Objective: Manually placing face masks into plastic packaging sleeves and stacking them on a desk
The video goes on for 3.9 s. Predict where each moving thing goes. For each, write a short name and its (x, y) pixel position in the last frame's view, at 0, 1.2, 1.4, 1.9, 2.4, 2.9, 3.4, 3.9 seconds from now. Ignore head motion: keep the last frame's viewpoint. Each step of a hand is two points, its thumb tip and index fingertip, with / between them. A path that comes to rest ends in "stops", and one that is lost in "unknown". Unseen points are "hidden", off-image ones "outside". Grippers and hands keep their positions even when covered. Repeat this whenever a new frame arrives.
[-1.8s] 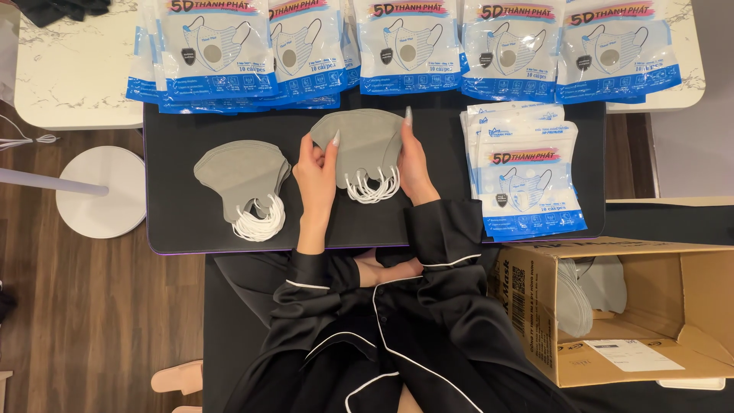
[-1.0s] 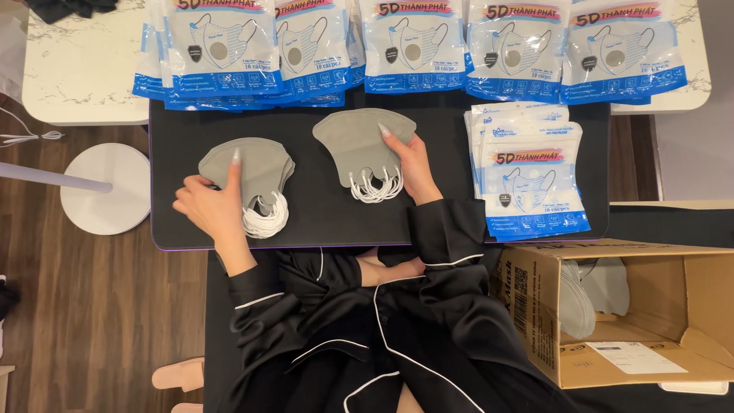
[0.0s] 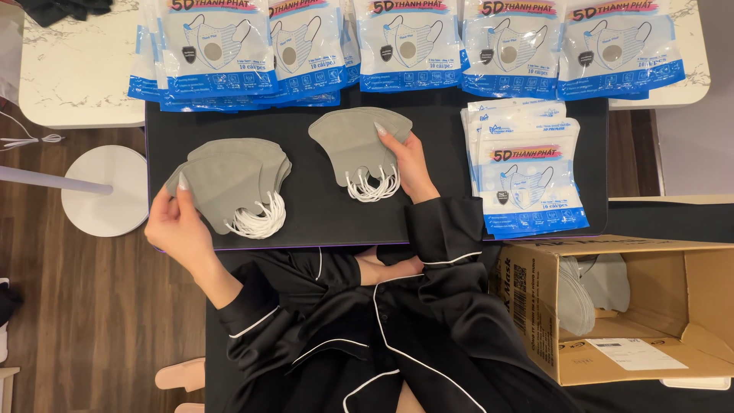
grey face mask: (213, 187) (345, 139) (351, 141) (353, 141) (353, 140) (353, 139) (354, 141) hidden
grey face mask: (247, 164) (247, 164) (247, 164) (247, 164) (223, 176) (209, 180) (248, 151) (339, 136)
left hand: (182, 186)/(175, 180) (311, 129)/(306, 123) (316, 128)/(310, 122) (216, 163)/(176, 168) (216, 177)/(194, 183) (189, 184)/(180, 182) (233, 169)/(187, 159) (315, 141)/(286, 116)
right hand: (377, 126)/(377, 122) (404, 115)/(383, 116) (374, 130)/(377, 121) stops

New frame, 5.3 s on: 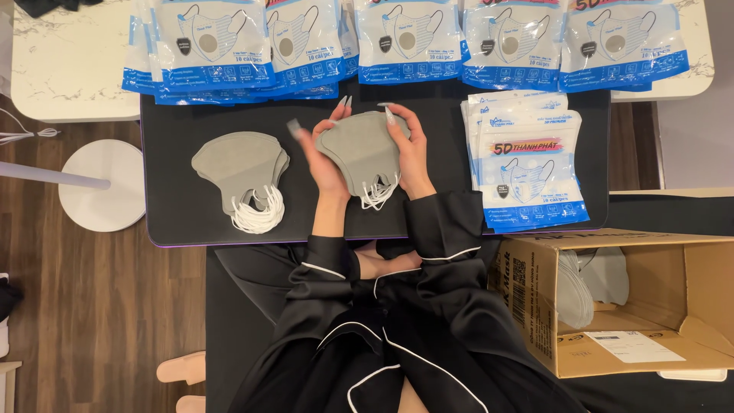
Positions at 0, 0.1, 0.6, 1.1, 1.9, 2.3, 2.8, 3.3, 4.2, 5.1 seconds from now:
stack of grey face masks: (362, 150) (366, 150) (357, 160) (353, 174) (370, 151) (405, 158) (566, 186) (571, 185) (442, 202) (429, 217)
blue and white plastic mask pouch: (531, 171) (531, 171) (531, 171) (531, 171) (531, 171) (531, 171) (531, 171) (509, 158) (456, 173) (434, 170)
left hand: (298, 133)/(336, 129) (310, 127)/(329, 119) (306, 128)/(328, 149) (312, 118)/(324, 147) (373, 129)/(373, 122) (412, 155)/(407, 139) (492, 165)/(461, 172) (468, 143)/(465, 130) (369, 159)/(365, 159) (383, 168)/(377, 134)
right hand: (393, 116)/(394, 104) (393, 116)/(400, 98) (372, 129)/(373, 120) (355, 160)/(357, 135) (380, 148)/(395, 161) (414, 163)/(413, 146) (572, 194)/(568, 178) (579, 188)/(579, 172) (463, 191)/(465, 192) (448, 196)/(455, 211)

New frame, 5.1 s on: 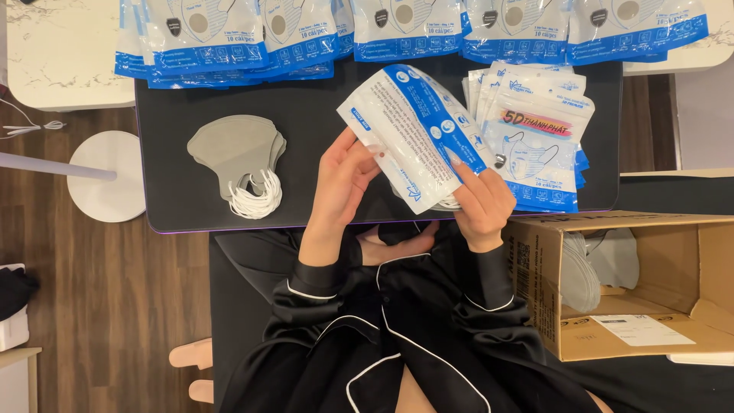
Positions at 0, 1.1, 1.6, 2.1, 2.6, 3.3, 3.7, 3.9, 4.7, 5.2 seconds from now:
stack of grey face masks: (427, 197) (400, 192) (408, 204) (401, 245) (405, 225) (398, 214) (390, 217) (393, 210) (416, 193) (410, 196)
blue and white plastic mask pouch: (415, 135) (372, 140) (373, 139) (387, 122) (394, 126) (390, 129) (383, 122) (377, 121) (355, 126) (372, 138)
left hand: (377, 146)/(372, 112) (350, 132)/(356, 137) (345, 147)/(340, 151) (367, 153)/(353, 152) (383, 170)/(342, 120) (390, 171)/(390, 154) (385, 152)/(383, 152) (387, 156)/(380, 154) (365, 171)/(373, 128) (394, 201)/(388, 148)
right hand: (446, 175)/(454, 191) (430, 177)/(430, 186) (423, 192)/(425, 190) (416, 251)/(408, 235) (406, 236)/(406, 218) (405, 226)/(406, 210) (402, 225)/(404, 213) (404, 221)/(406, 208) (420, 194)/(425, 186) (401, 207)/(407, 176)

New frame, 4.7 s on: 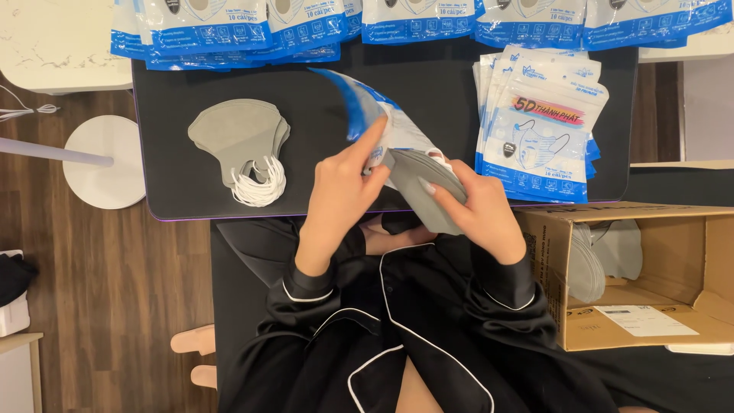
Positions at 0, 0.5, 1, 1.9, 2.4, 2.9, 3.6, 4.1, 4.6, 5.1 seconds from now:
blue and white plastic mask pouch: (378, 122) (391, 135) (404, 150) (390, 194) (400, 214) (407, 223) (400, 220) (397, 218) (398, 220) (390, 215)
left hand: (373, 164)/(381, 120) (402, 195)/(397, 141) (412, 203)/(418, 159) (390, 175)/(380, 172) (398, 191)/(386, 199) (405, 205)/(384, 206) (400, 200)/(392, 207) (391, 209)/(377, 209) (399, 213)/(385, 214) (376, 193)/(362, 211)
right hand: (428, 188)/(434, 180) (409, 201)/(415, 169) (420, 206)/(423, 202) (445, 193)/(444, 176) (412, 203)/(437, 215) (405, 218)/(428, 226) (395, 211)/(419, 219) (400, 219)/(432, 225) (396, 222)/(427, 230) (403, 224)/(430, 231)

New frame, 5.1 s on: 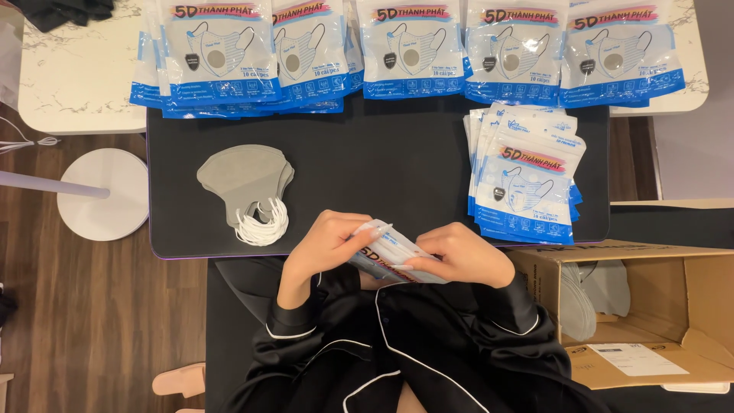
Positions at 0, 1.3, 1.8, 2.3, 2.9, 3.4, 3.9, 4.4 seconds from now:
blue and white plastic mask pouch: (393, 255) (640, 55) (627, 39) stops
grey face mask: (243, 178) (243, 178) (243, 178) (243, 178) (242, 175) (220, 179) (190, 181) (379, 138)
left hand: (378, 231)/(364, 249) (328, 191)/(360, 178) (343, 190)/(363, 176) (299, 192)/(294, 190) (224, 184)/(211, 193) (196, 192)/(194, 191) (165, 212)/(164, 208) (354, 149)/(330, 122)
right hand: (403, 262)/(430, 269) (675, 67)/(699, 63) (676, 39)/outside (485, 163)/(486, 143) (381, 236)/(377, 211) (385, 156)/(383, 140) (401, 145)/(396, 136) (409, 145)/(399, 134)

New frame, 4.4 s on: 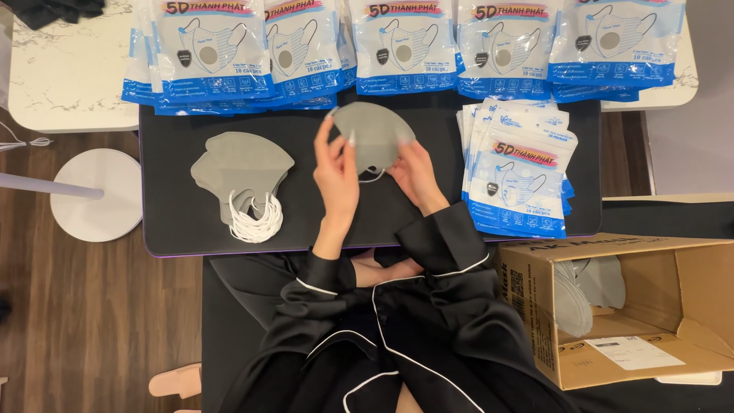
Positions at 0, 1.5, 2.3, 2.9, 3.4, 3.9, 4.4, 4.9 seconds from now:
grey face mask: (372, 133) (373, 146) (372, 149) (383, 139) (385, 141) (382, 142) (377, 145) (375, 149)
grey face mask: (245, 164) (199, 175) (208, 168) (359, 145) (363, 144) (366, 141) (371, 144) (370, 149)
left hand: (347, 145)/(323, 117) (179, 187)/(159, 193) (197, 187)/(182, 172) (344, 144)/(338, 133) (356, 144)/(339, 131) (359, 142)/(339, 146) (362, 145)/(351, 141) (350, 135)/(333, 118)
right hand: (403, 141)/(392, 130) (393, 136)/(389, 129) (391, 137)/(388, 132) (398, 133)/(392, 130) (399, 137)/(393, 129) (399, 138)/(391, 129) (420, 132)/(395, 124) (396, 138)/(388, 133)

